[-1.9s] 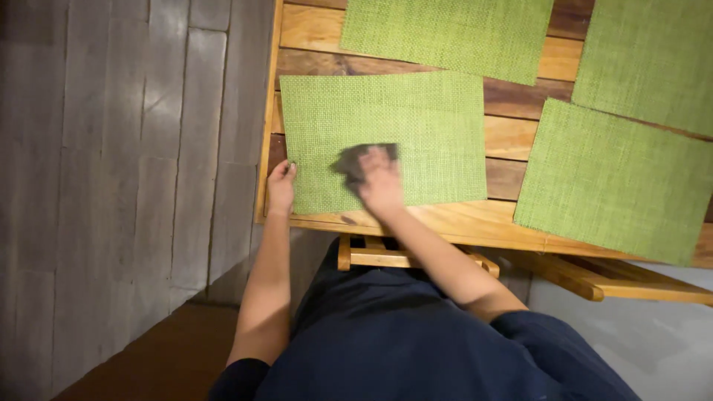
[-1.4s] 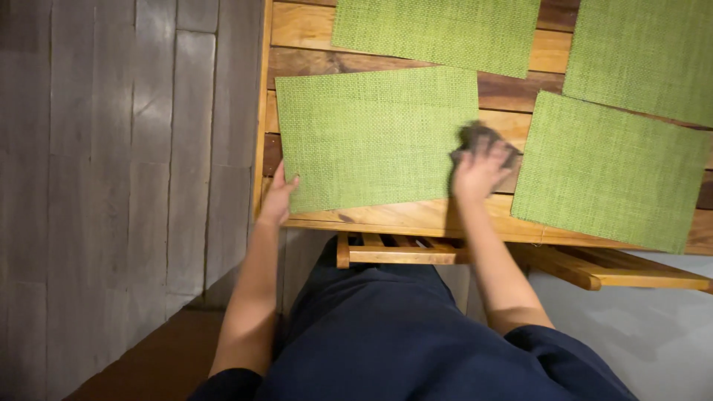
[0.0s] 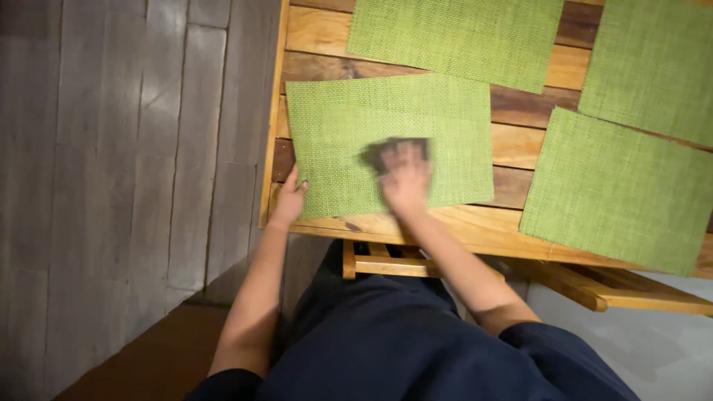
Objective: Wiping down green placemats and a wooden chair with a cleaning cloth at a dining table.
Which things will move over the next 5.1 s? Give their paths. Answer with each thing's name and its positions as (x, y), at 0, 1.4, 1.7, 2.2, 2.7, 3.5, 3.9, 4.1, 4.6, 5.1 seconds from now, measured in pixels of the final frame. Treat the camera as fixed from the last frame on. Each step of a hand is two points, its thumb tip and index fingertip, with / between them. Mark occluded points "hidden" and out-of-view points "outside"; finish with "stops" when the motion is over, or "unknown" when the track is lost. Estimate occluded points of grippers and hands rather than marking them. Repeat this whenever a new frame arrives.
dark gray cleaning cloth: (397, 158) (364, 168) (320, 132) (482, 126) (422, 170) (490, 171) (635, 178) (567, 179) (560, 183) (364, 193)
green woven placemat: (392, 145) (392, 154) (406, 179) (408, 179) (411, 178) (439, 162) (476, 153) (432, 165) (426, 171) (430, 162)
left hand: (308, 183)/(301, 161) (301, 167)/(292, 147) (309, 180)/(307, 165) (311, 180)/(304, 159) (326, 174)/(326, 155) (345, 155)/(351, 145) (331, 157)/(331, 149) (317, 153)/(316, 144) (334, 185)/(336, 164) (335, 186)/(346, 182)
right hand: (389, 173)/(390, 151) (351, 176)/(356, 152) (307, 149)/(300, 121) (472, 134)/(488, 111) (415, 177)/(433, 157) (467, 199)/(470, 174) (596, 201)/(588, 168) (550, 192)/(551, 176) (547, 187)/(570, 180) (349, 221)/(343, 185)

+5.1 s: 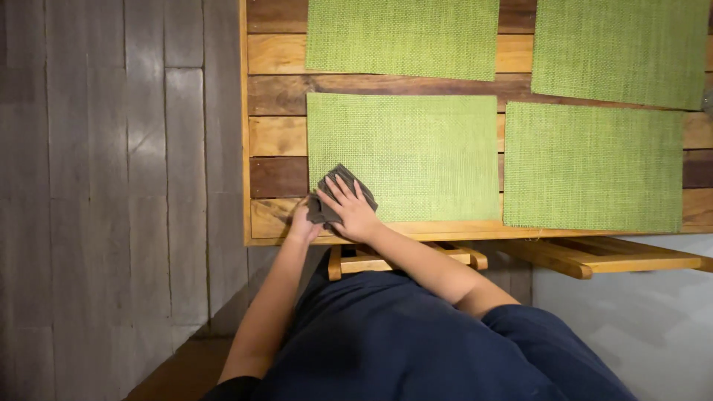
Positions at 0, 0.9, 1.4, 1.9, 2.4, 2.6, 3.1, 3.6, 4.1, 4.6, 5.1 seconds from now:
dark gray cleaning cloth: (341, 195) (494, 163) (330, 173) (450, 133) (374, 146) (316, 147) (363, 95) (478, 128) (343, 172) (466, 178) (482, 172)
green woven placemat: (403, 158) (397, 156) (399, 155) (397, 156) (396, 152) (397, 154) (398, 157) (394, 161) (403, 157) (399, 142) (373, 160)
left hand: (315, 195)/(326, 189) (321, 200)/(321, 187) (314, 193)/(316, 184) (313, 191)/(317, 185) (315, 179)/(309, 175) (313, 184)/(307, 174) (309, 181)/(307, 183) (309, 181)/(307, 180) (329, 194)/(340, 189) (315, 168)/(336, 173) (282, 175)/(278, 175)
right hand: (330, 224)/(318, 190) (474, 159)/(499, 141) (313, 193)/(307, 166) (434, 145)/(443, 115) (367, 146)/(370, 136) (302, 165)/(298, 140) (342, 109)/(349, 76) (458, 121)/(479, 106) (333, 175)/(341, 159) (441, 204)/(440, 186) (471, 176)/(472, 156)

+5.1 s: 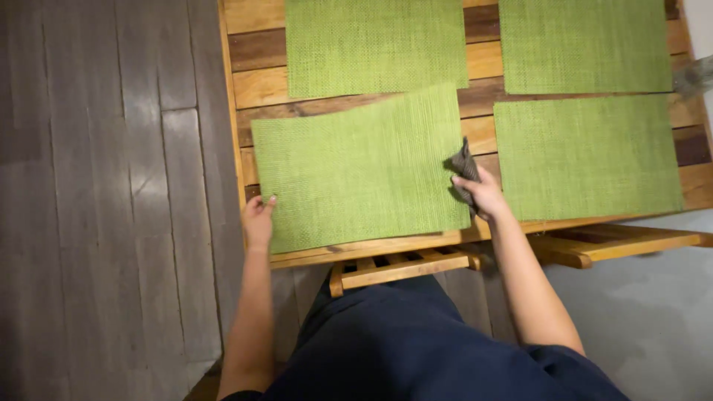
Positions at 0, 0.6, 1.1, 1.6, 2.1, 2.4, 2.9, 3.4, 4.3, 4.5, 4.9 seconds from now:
dark gray cleaning cloth: (465, 175) (511, 193) (614, 205) (625, 187) (548, 194) (537, 184) (654, 157) (556, 183) (524, 169) (514, 160) (651, 128)
green woven placemat: (361, 176) (350, 184) stops
green woven placemat: (586, 156) (586, 156) (586, 156) (591, 155) (576, 155) (571, 155) stops
left hand: (275, 200)/(271, 201) (273, 206)/(253, 197) (456, 182)/(450, 178) (520, 204)/(496, 195) (501, 198)/(498, 191) (489, 205)/(484, 196) (492, 204)/(493, 197) (488, 204)/(487, 199) (489, 199)/(489, 195) stops
right hand: (454, 181)/(453, 161) (519, 184)/(521, 179) (626, 202)/(622, 193) (624, 196)/(622, 189) (530, 207)/(537, 182) (517, 204)/(518, 175) (632, 158)/(653, 137) (547, 211)/(535, 185) (514, 199)/(507, 168) (508, 187)/(501, 156) (628, 135)/(643, 111)

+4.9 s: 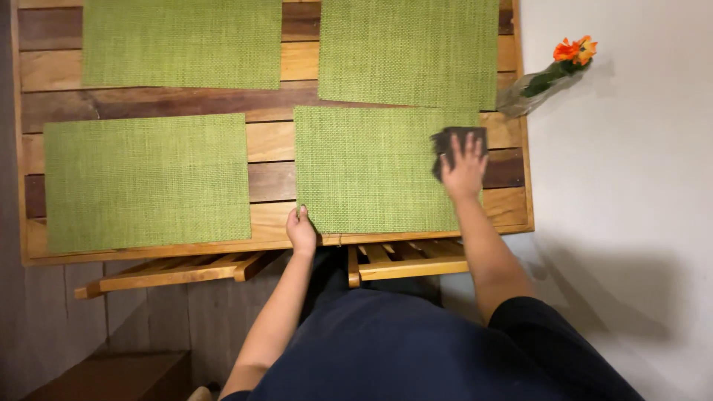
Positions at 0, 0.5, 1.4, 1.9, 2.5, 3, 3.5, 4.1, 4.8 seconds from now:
dark gray cleaning cloth: (459, 151) (377, 171) (469, 145) (502, 153) (451, 192) (494, 166) (377, 181) (383, 195) (368, 202)
green woven placemat: (389, 169) (384, 170) (399, 183) (394, 183) (388, 177) (390, 184) (382, 181) (384, 177) (383, 173)
left hand: (304, 206)/(307, 205) (312, 191)/(289, 177) (316, 199)/(304, 181) (309, 198)/(306, 189) (303, 185)/(294, 166) (284, 175)/(282, 174) (301, 200)/(307, 190) (300, 194)/(311, 193) (301, 205)/(311, 202)
right hand: (440, 157)/(453, 133) (363, 189)/(363, 163) (447, 145)/(464, 124) (491, 154)/(509, 150) (423, 208)/(423, 183) (484, 170)/(482, 164) (390, 175)/(379, 170) (362, 213)/(373, 186) (369, 200)/(359, 190)

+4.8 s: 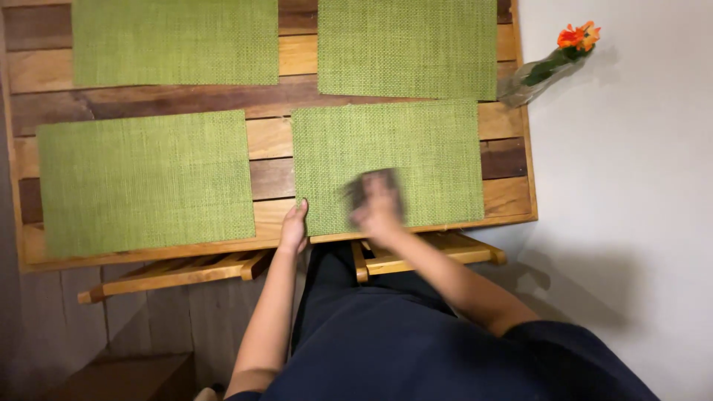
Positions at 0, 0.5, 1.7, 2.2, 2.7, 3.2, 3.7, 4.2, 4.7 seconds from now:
dark gray cleaning cloth: (373, 196) (438, 178) (441, 140) (407, 150) (343, 126) (481, 130) (359, 164) (502, 164) (504, 151)
green woven placemat: (388, 167) (387, 166) (393, 162) (395, 165) (392, 156) (394, 171) (412, 162) (388, 163) (372, 161)
left hand: (304, 202)/(315, 198) (303, 205)/(311, 201) (309, 194)/(314, 192) (313, 195)/(315, 189) (311, 196)/(306, 190) (310, 199)/(311, 192) (364, 207)/(366, 191) (301, 190)/(320, 191) (283, 180)/(279, 176)
right hand: (374, 194)/(364, 185) (416, 183)/(430, 155) (407, 147)/(417, 116) (411, 146)/(406, 144) (320, 133)/(321, 108) (473, 116)/(481, 110) (351, 189)/(353, 173) (457, 194)/(448, 168) (512, 141)/(505, 138)

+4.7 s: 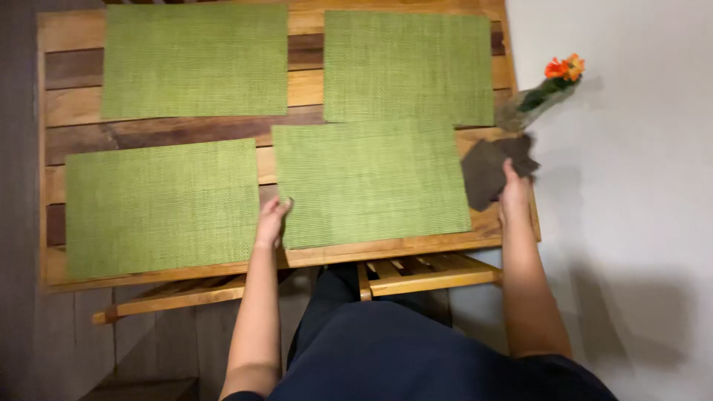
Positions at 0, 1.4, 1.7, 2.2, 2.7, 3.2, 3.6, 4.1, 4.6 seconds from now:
dark gray cleaning cloth: (497, 169) (362, 206) (435, 194) (488, 195) (477, 204) (414, 212) (358, 215) (265, 219) (265, 227)
green woven placemat: (371, 182) (401, 177) (396, 178) (396, 183) (423, 168) (411, 179) (189, 240) (58, 247) (170, 218)
left hand: (285, 200)/(282, 197) (316, 207)/(322, 209) (312, 209)/(318, 214) (326, 214)/(317, 206) (371, 227)/(366, 212) (295, 341)/(313, 327) outside outside (76, 255)/(64, 248)
right hand: (503, 160)/(498, 157) (353, 213)/(349, 193) (425, 198)/(430, 181) (463, 195)/(501, 186) (465, 194)/(494, 184) (404, 185)/(399, 186) (252, 210)/(244, 211) (246, 204)/(250, 194) (255, 212)/(261, 202)

